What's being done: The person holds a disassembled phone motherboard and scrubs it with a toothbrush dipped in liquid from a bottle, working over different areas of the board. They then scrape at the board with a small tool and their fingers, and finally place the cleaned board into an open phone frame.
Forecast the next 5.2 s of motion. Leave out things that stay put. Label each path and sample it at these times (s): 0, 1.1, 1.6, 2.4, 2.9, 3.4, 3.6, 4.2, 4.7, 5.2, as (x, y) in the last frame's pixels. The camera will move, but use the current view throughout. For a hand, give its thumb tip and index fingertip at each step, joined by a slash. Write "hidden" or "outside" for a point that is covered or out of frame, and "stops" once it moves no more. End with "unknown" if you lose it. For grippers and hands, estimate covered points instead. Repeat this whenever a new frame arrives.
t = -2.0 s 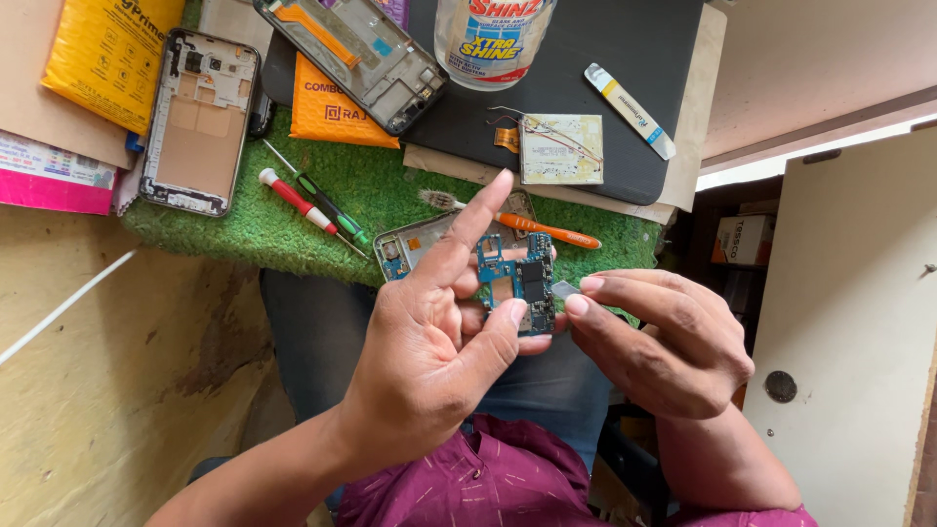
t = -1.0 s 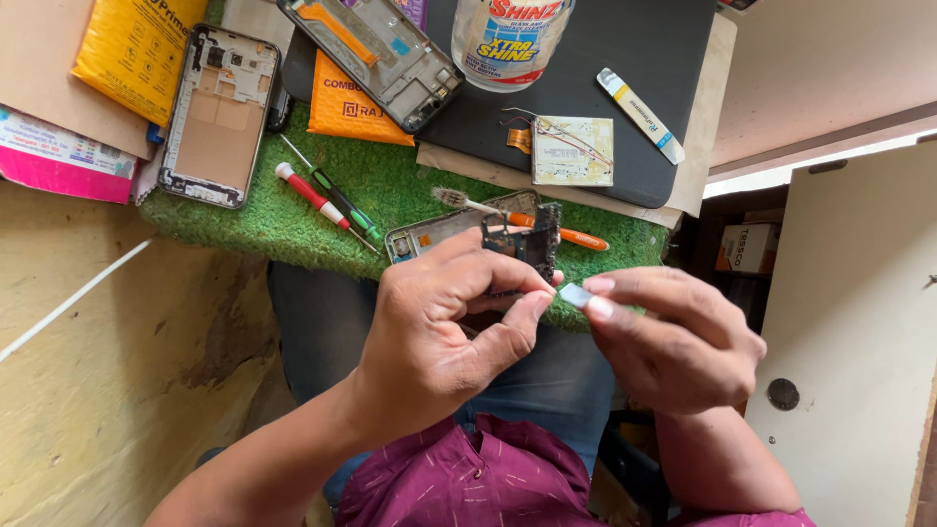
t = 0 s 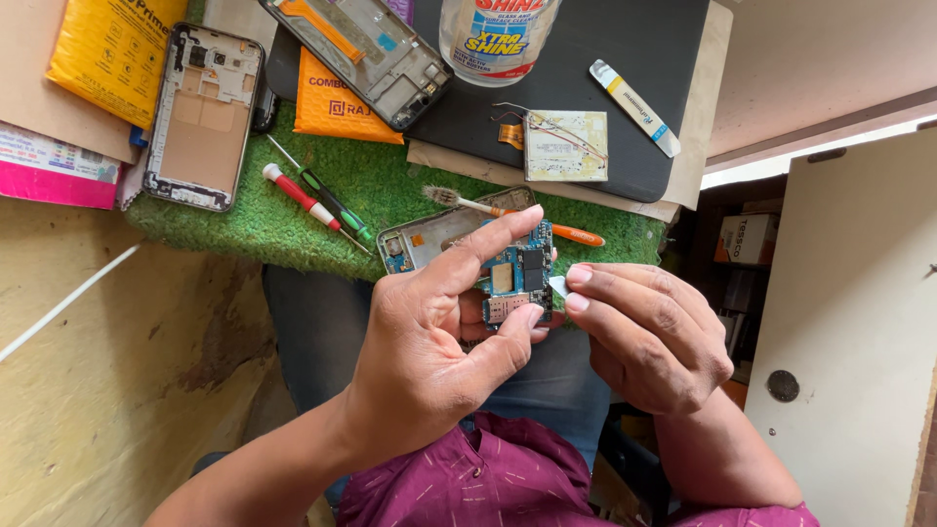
blue phone motherboard: (517, 275) (520, 285) (521, 286) (526, 295) (521, 293) (518, 293) (524, 298) (528, 301) stops
small metal scraper blade: (559, 285) (562, 290) (563, 294) (570, 292) (566, 297) (563, 298) (570, 293) (567, 299) (571, 302) (574, 310)
left hand: (531, 323)/(529, 212) (528, 328)/(539, 222) (531, 331)/(542, 223) (532, 339)/(545, 229) (529, 341)/(542, 228) (527, 338)/(542, 227) (533, 342)/(547, 231) (529, 343)/(551, 240) stops
right hand: (578, 287)/(581, 290) (590, 290)/(586, 295) (592, 290)/(588, 295) (599, 294)/(593, 293) (594, 298)/(591, 299) (591, 299)/(590, 301) (601, 289)/(595, 291) (584, 297)/(593, 300) (588, 302)/(600, 305) (589, 302)/(602, 308)

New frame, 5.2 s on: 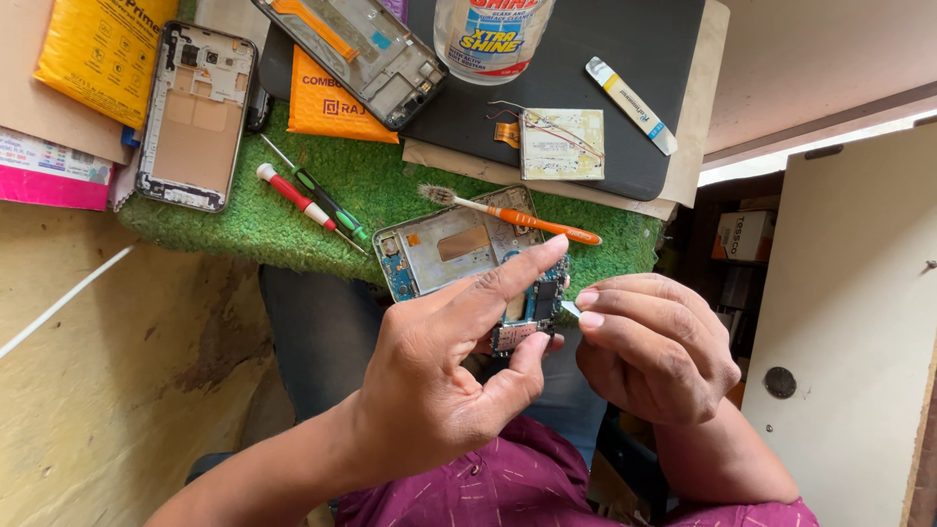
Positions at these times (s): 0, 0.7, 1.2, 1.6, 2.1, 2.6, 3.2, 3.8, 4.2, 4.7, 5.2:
small metal scraper blade: (571, 309) (563, 317) (565, 316) (555, 281) (555, 294) (552, 304) (555, 301) (551, 311) (582, 268) (569, 297) (539, 331)
left hand: (532, 342)/(551, 240) (527, 343)/(550, 239) (529, 344)/(548, 237) (527, 347)/(549, 234) (527, 354)/(551, 242) (524, 354)/(548, 244) (525, 359)/(555, 248) (519, 357)/(556, 249) stops
right hand: (586, 301)/(599, 307) (577, 315)/(589, 318) (581, 309)/(593, 313) (575, 320)/(586, 289) (574, 299)/(585, 281) (575, 306)/(583, 292) (573, 305)/(583, 289) (573, 312)/(578, 302) (595, 276)/(616, 258) (580, 303)/(593, 282) (557, 327)/(567, 316)

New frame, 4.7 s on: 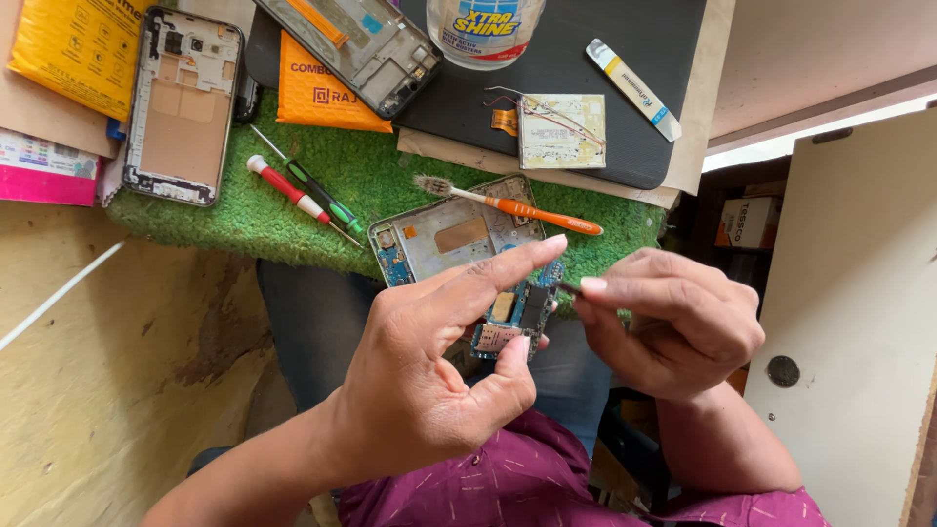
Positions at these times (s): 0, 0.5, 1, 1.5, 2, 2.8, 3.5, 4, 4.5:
blue phone motherboard: (517, 307) (517, 306) (520, 308) (516, 310) (519, 311) (530, 258) stops
small metal scraper blade: (570, 288) (539, 323) (549, 307) (546, 300) (563, 283) hidden hidden hidden hidden
left hand: (512, 353)/(548, 241) (513, 347)/(551, 236) (514, 353)/(554, 240) (510, 353)/(551, 242) (511, 348)/(557, 239) (532, 299)/(526, 195) (533, 299)/(508, 179) (530, 301)/(516, 191) (539, 305)/(512, 184)
right hand: (581, 294)/(594, 274) (557, 320)/(568, 309) (570, 306)/(578, 295) (569, 300)/(577, 289) (578, 279)/(587, 268) (541, 256)/(546, 253) (605, 205)/(533, 233) (533, 258)/(534, 250) (592, 207)/(544, 215)

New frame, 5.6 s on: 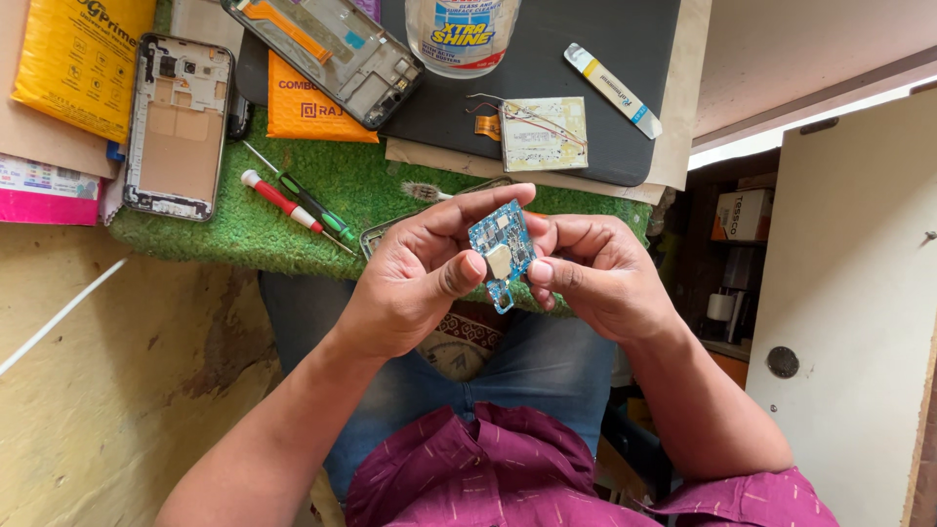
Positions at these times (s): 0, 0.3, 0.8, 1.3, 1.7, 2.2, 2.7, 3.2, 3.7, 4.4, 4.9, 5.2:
blue phone motherboard: (501, 247) (505, 257) (518, 271) (534, 287) (526, 283) (531, 286) (519, 288) (515, 285) (525, 287) (529, 301) (527, 296) (528, 293)
small metal scraper blade: hidden hidden hidden hidden hidden hidden hidden (650, 182) (560, 271) (545, 290) (538, 285) (538, 281)
left hand: (472, 263)/(521, 193) (492, 283)/(521, 209) (519, 301)/(535, 223) (522, 319)/(538, 245) (519, 318)/(534, 235) (521, 323)/(540, 250) (508, 325)/(527, 235) (501, 328)/(519, 227) (512, 332)/(526, 227) (517, 345)/(537, 248) (518, 341)/(531, 242) (520, 341)/(532, 239)
right hand: (541, 265)/(540, 268) (538, 255)/(532, 247) (541, 245)/(537, 254) (524, 274)/(544, 277) (545, 247)/(519, 256) (517, 298)/(546, 275) (549, 244)/(538, 275) (638, 230)/(620, 212) (570, 277)/(596, 255) (561, 305)/(570, 288) (561, 300)/(559, 283) (563, 297)/(560, 277)

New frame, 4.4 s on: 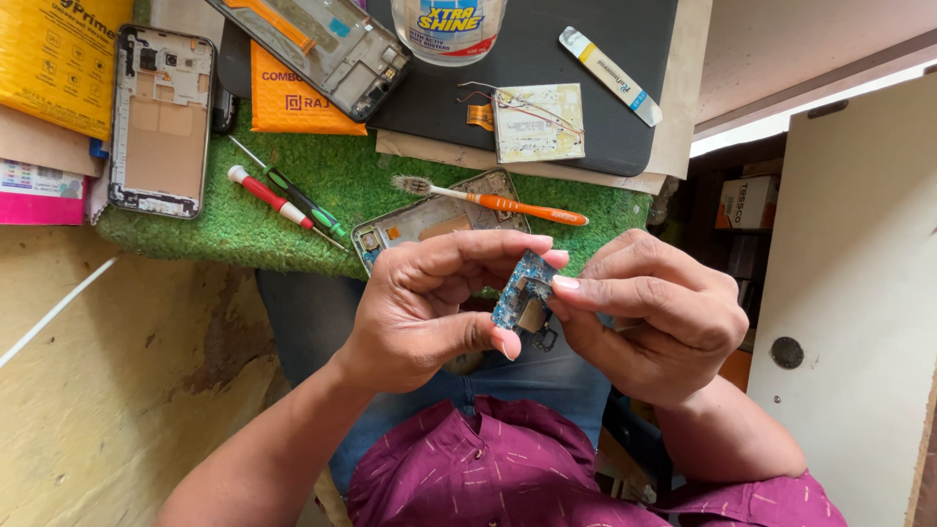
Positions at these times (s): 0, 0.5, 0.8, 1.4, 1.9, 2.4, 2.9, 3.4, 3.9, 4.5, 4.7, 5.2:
right hand: (559, 298)/(567, 281) (558, 293)/(556, 277) (560, 290)/(557, 270) (556, 296)/(555, 276) (552, 288)/(556, 269) (554, 292)/(555, 272) (555, 293)/(557, 274) (559, 295)/(558, 274) (556, 291)/(558, 272) (555, 291)/(559, 275) (556, 300)/(558, 286) (559, 281)/(562, 263)

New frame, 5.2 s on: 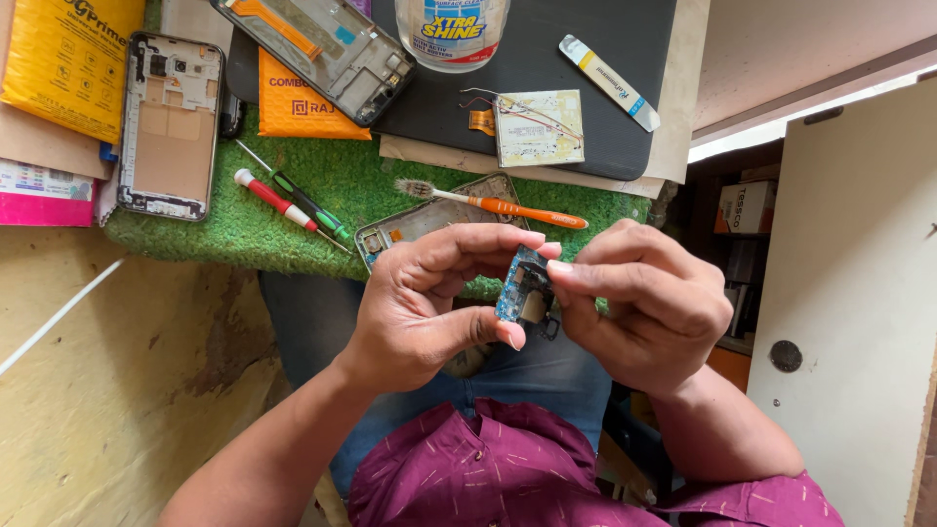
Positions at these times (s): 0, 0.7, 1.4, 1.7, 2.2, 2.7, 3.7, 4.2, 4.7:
blue phone motherboard: (527, 291) (527, 285) (526, 287) (526, 287) (527, 290) (526, 285) (506, 255) stops
small metal scraper blade: (537, 271) (531, 300) (526, 312) (526, 307) (540, 264) (534, 288) (513, 276) (533, 264) (510, 268)
left hand: (518, 331)/(529, 236) (517, 328)/(526, 232) (516, 328)/(527, 235) (517, 332)/(529, 236) (518, 330)/(530, 242) (514, 325)/(526, 235) (493, 292)/(496, 204) (501, 301)/(497, 210) (501, 311)/(488, 219)
right hand: (559, 283)/(562, 266) (552, 309)/(552, 296) (545, 322)/(541, 312) (546, 318)/(546, 309) (559, 275)/(563, 261) (551, 298)/(553, 283) (533, 289)/(532, 270) (548, 280)/(558, 254) (533, 285)/(524, 276)

